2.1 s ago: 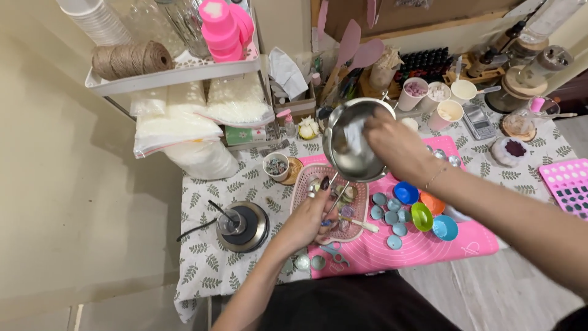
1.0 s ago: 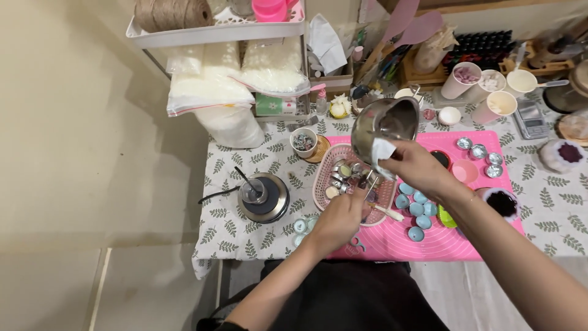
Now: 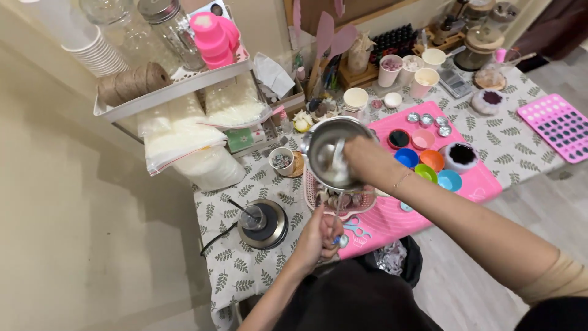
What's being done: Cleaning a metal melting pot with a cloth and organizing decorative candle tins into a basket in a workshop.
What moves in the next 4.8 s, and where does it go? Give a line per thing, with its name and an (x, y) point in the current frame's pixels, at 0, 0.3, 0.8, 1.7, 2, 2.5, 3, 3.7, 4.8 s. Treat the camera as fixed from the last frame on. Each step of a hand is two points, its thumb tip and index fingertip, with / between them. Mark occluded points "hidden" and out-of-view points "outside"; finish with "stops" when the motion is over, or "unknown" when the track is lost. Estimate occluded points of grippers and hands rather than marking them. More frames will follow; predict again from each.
steel melting pot with wire handle: (340, 154) (344, 167) (351, 178) (325, 153) (353, 160) (409, 177) (454, 195) (450, 181) (406, 149)
white wiping tissue: (339, 161) (327, 159) (331, 186) (428, 301) (415, 261) (415, 261) (415, 261) (415, 261) hidden
left hand: (319, 205)/(331, 236) (322, 217)/(333, 254) (329, 232)/(337, 266) (308, 201)/(320, 237) (338, 211)/(350, 247) (394, 227)/(413, 261) (423, 250)/(462, 290) (334, 232)/(333, 229) (301, 157)/(271, 144)
right hand: (351, 166)/(352, 163) (343, 170)/(339, 157) (330, 201)/(328, 200) (438, 297)/(434, 296) (430, 282)/(430, 290) (477, 295)/(464, 290) (458, 261)/(436, 255) (460, 231)/(467, 242) (410, 195)/(400, 203)

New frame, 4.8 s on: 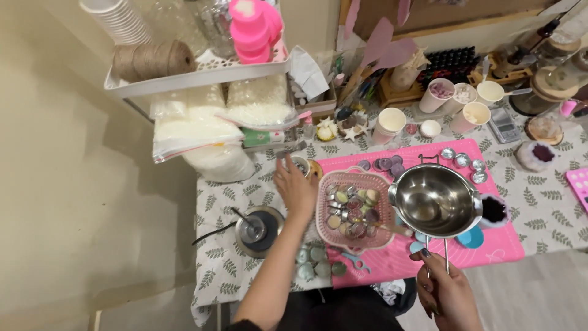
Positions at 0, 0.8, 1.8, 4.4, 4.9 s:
steel melting pot with wire handle: (435, 200) (526, 170) (374, 143) (309, 156) (309, 156)
paper cup of small metal pieces: (299, 168) (420, 92) (411, 94) stops
pink basket of candle tins: (355, 211) (355, 211) (367, 210) hidden hidden
small clear beaker: (251, 230) (251, 230) (251, 230) (251, 230) (257, 212)
thin metal stirring spoon: (243, 218) (243, 218) (243, 218) (243, 218) (248, 202)
left hand: (315, 176)/(286, 155) (428, 101)/(429, 69) (385, 209)/(366, 185) unknown
right hand: (428, 255)/(413, 259) (506, 228)/(492, 234) (393, 194)/(387, 201) (329, 256)/(339, 227) (252, 227)/(259, 197)

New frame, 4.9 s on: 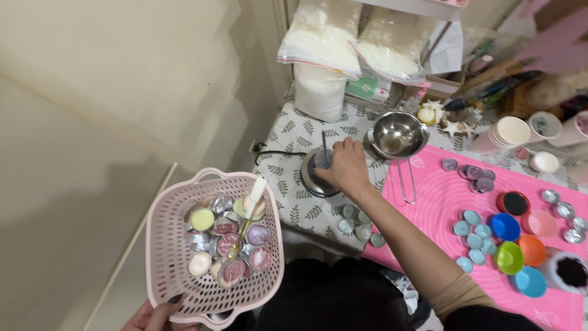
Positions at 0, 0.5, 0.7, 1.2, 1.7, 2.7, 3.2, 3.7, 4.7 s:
pink basket of candle tins: hidden (208, 253) (212, 248) (246, 239) (269, 234) (274, 224) (269, 224) (256, 229) (260, 230)
small clear beaker: (324, 162) (336, 162) (371, 155) (417, 172) (444, 184) (477, 143) (446, 152) (378, 190) (372, 192)
thin metal stirring spoon: (324, 147) (338, 143) (353, 148) (408, 166) (431, 192) (483, 139) (451, 146) hidden hidden
right hand: (318, 170)/(337, 148) (332, 168)/(348, 151) (364, 166)/(382, 145) (411, 190)/(427, 154) (438, 204)/(457, 168) (493, 152)/(497, 122) (460, 158)/(460, 131) (378, 202)/(381, 174) (373, 205)/(377, 175)

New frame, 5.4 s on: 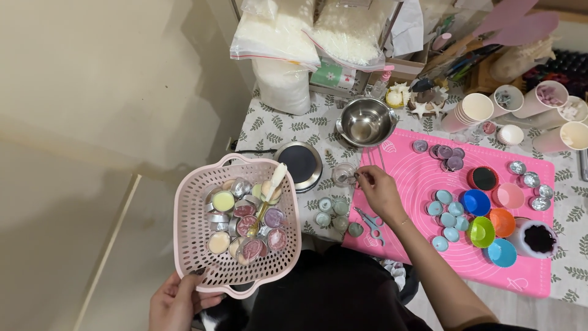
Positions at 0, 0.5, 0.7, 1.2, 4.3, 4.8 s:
thin metal stirring spoon: (352, 176) (349, 179) (349, 177) (356, 170) (489, 118) (489, 118)
right hand: (360, 176)/(358, 172) (356, 187)/(351, 177) (358, 187)/(352, 178) (375, 176)/(369, 169) (340, 189)/(353, 169) (338, 190)/(355, 170)

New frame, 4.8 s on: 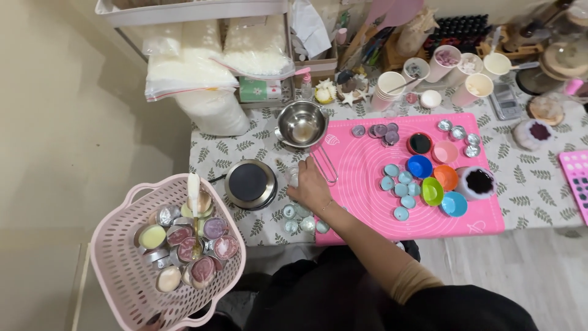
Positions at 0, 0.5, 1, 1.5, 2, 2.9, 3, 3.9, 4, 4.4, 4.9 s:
pink basket of candle tins: hidden (197, 226) (263, 211) (281, 228) (273, 238) (267, 237) (266, 238) (263, 240) (264, 238) (265, 235) (221, 234)
small clear beaker: (294, 177) (402, 197) (457, 155) (439, 141) hidden hidden hidden hidden hidden hidden (425, 114)
right hand: (291, 189)/(302, 165) (391, 208)/(409, 184) (460, 170)/(466, 140) (444, 151)/(440, 133) (439, 150)/(432, 135) (436, 136)/(433, 131) (437, 136)/(433, 131) (433, 141)/(424, 131) (433, 141)/(425, 131) (431, 144)/(424, 132) (424, 132)/(427, 103)

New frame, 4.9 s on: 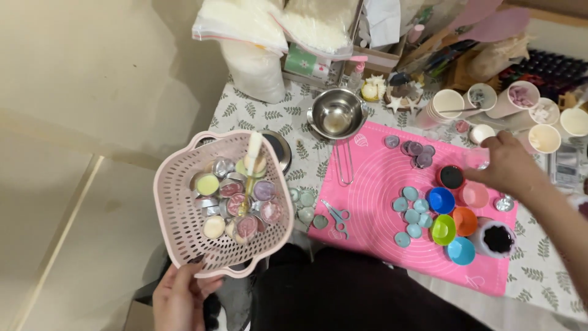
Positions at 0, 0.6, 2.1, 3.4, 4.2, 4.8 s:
pink basket of candle tins: (224, 202) (217, 177) (172, 126) (127, 137) (137, 136) (236, 136)
small clear beaker: (475, 160) (316, 171) stops
left hand: (195, 264)/(201, 251) (182, 234)/(188, 225) (134, 193)/(139, 184) (91, 204)/(99, 193) (98, 200)/(105, 191) (189, 189)/(193, 174)
right hand: (466, 179)/(481, 150) (311, 186)/(319, 158) (286, 197)/(298, 179) (284, 200)/(292, 184) (279, 199)/(295, 183) (327, 202)/(313, 186)

